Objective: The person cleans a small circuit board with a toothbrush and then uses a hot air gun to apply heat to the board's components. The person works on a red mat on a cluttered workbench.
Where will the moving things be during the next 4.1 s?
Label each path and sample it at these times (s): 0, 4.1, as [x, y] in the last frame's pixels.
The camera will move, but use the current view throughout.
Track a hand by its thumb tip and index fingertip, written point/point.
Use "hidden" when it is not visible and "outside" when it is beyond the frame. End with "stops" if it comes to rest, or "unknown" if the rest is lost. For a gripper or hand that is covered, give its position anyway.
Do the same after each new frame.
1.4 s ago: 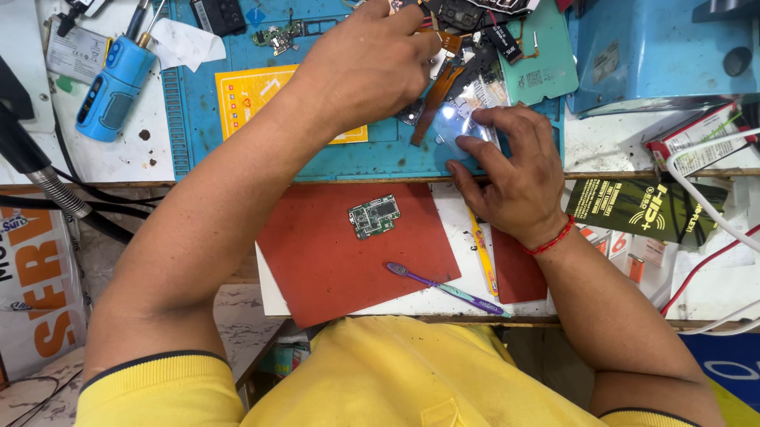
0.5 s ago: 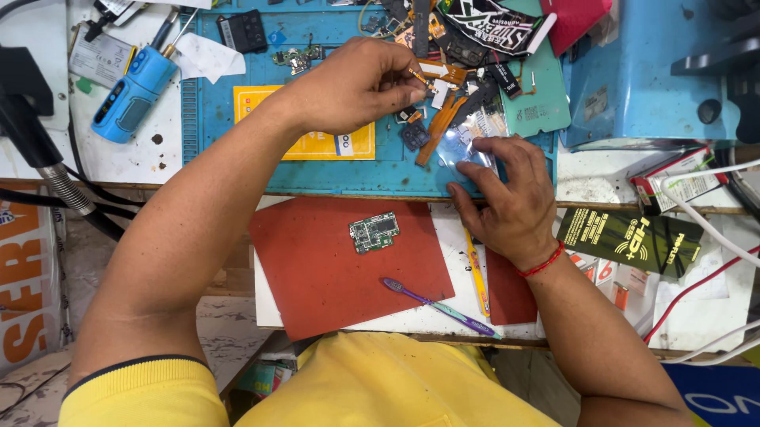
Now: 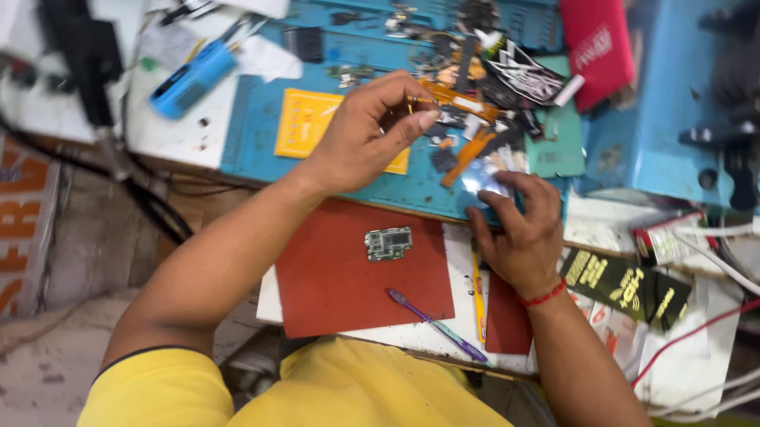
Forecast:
left hand: [431, 118]/[425, 116] [316, 327]/[302, 322]
right hand: [472, 209]/[483, 197] [524, 217]/[530, 222]

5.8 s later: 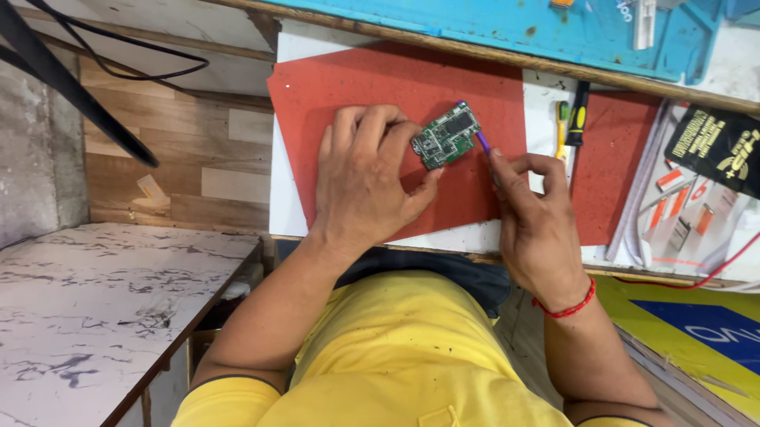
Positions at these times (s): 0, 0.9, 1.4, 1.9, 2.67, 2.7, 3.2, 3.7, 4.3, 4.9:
small green circuit board: [445, 135] [443, 137] [445, 139] [459, 135] [461, 135] [462, 133] [462, 144] [466, 142] [454, 127] [438, 127]
purple and teal toothbrush: [490, 152] [470, 173] [479, 139] [503, 122] [501, 144] [502, 143] [501, 151] [494, 149] [464, 154] [448, 160]
left hand: [432, 175]/[414, 132] [432, 176]/[413, 135] [433, 175]/[413, 122] [440, 169]/[421, 132] [440, 169]/[434, 117] [439, 169]/[432, 118] [456, 175]/[431, 127] [451, 180]/[419, 133] [448, 160]/[425, 114] [432, 161]/[402, 121]
right hand: [511, 189]/[499, 148] [496, 205]/[471, 161] [520, 161]/[486, 131] [519, 156]/[494, 131] [519, 177]/[488, 152] [517, 175]/[489, 151] [520, 175]/[492, 151] [511, 174]/[491, 155] [516, 173]/[474, 140] [507, 185]/[460, 144]

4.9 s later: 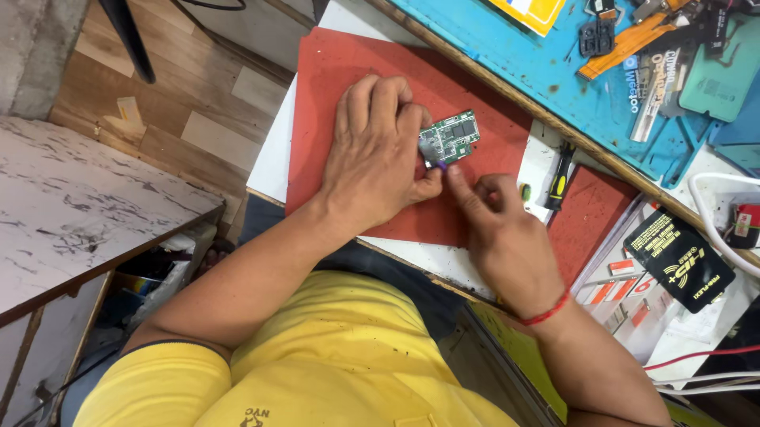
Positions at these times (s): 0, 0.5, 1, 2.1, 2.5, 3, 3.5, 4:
purple and teal toothbrush: [449, 171] [456, 175] [473, 160] [480, 161] [476, 173] [449, 180] [472, 177] [457, 174]
left hand: [433, 168]/[418, 120] [432, 174]/[423, 126] [434, 174]/[425, 124] [437, 175]/[435, 113] [436, 176]/[435, 122] stops
right hand: [493, 213]/[464, 161] [501, 215]/[469, 162] [509, 203]/[482, 151] [511, 198]/[484, 150] [512, 220]/[483, 167] [489, 222]/[466, 167] [492, 238]/[476, 172] [490, 218]/[468, 160]

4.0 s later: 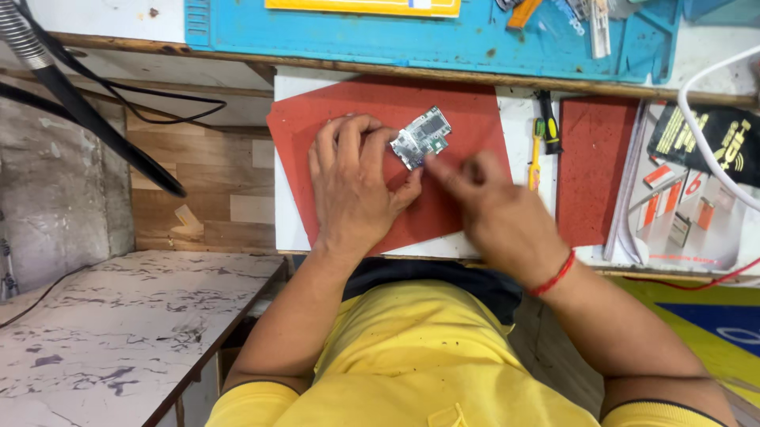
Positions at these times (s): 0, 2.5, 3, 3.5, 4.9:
small green circuit board: [420, 138] [424, 142] [418, 144] [419, 141] [418, 156]
purple and teal toothbrush: [427, 165] [499, 185] [499, 185] [499, 185] [466, 175]
left hand: [413, 170]/[389, 132] [416, 177]/[394, 137] [415, 175]/[393, 139] [415, 175]/[390, 130] [412, 185]/[386, 149]

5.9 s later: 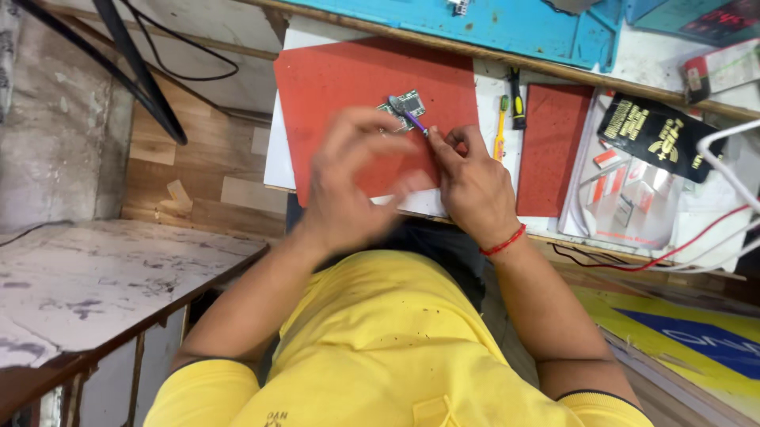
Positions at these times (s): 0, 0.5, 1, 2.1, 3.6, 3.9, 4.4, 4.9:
small green circuit board: [401, 111] [401, 111] [401, 111] [407, 78] [410, 78] [413, 92] stops
purple and teal toothbrush: [426, 132] [427, 129] [447, 139] [433, 100] [426, 107] [440, 93] [413, 94] [447, 107]
right hand: [449, 162]/[431, 126] [454, 172]/[440, 137] [462, 165]/[450, 137] [462, 157]/[441, 113] [473, 141]/[435, 107] [473, 146]/[434, 112] [456, 158]/[425, 117] [465, 165]/[445, 117]

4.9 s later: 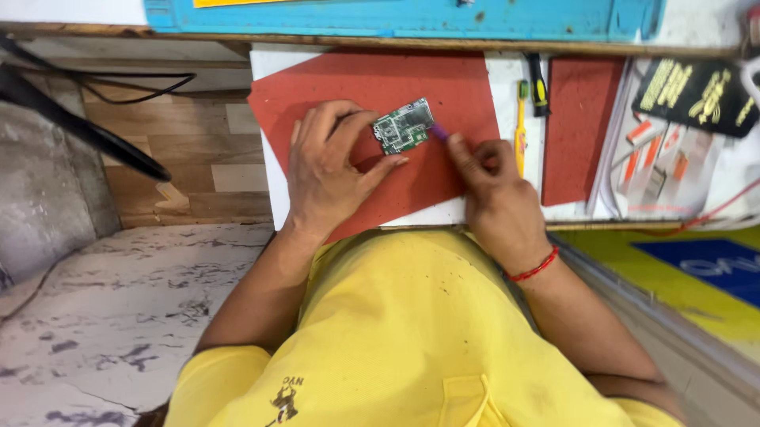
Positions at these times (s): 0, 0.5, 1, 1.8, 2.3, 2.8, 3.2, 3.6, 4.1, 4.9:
purple and teal toothbrush: [444, 136] [434, 139] [415, 163] [448, 124] [456, 113] [438, 124] [447, 123] [423, 154] [440, 135] [445, 113]
right hand: [472, 182]/[444, 137] [474, 185]/[438, 143] [470, 187]/[430, 148] [476, 184]/[449, 132] [478, 174]/[443, 130] [472, 170]/[430, 125] [474, 172]/[435, 133] [474, 184]/[435, 143] [474, 170]/[432, 122] [471, 157]/[436, 109]

